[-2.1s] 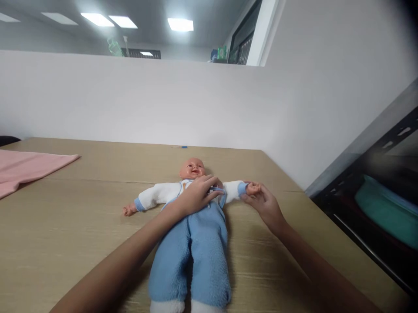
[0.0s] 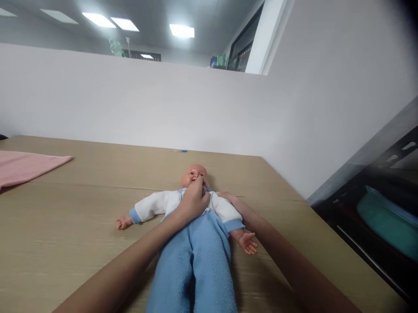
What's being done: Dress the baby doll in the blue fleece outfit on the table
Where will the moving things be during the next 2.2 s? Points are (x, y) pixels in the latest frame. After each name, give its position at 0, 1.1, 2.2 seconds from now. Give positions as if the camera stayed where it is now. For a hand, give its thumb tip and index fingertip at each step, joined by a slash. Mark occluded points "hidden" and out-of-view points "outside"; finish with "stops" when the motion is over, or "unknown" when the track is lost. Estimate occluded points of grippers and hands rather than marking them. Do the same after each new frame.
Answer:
baby doll in blue fleece outfit: (195, 226) (193, 228) (194, 236)
left hand: (203, 194)/(208, 188) (214, 192)/(212, 189) (233, 223)/(233, 199)
right hand: (214, 189)/(213, 193) (225, 225)/(221, 226) (246, 219)/(245, 201)

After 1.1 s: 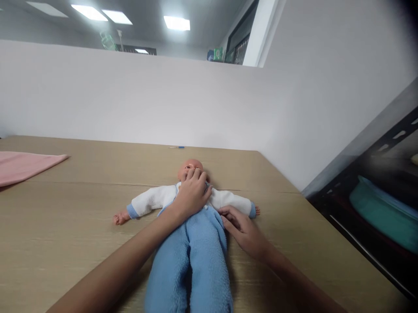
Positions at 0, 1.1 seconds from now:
left hand: (211, 185)/(208, 182) (229, 215)/(230, 192)
right hand: (221, 216)/(218, 218) (242, 211)/(241, 193)

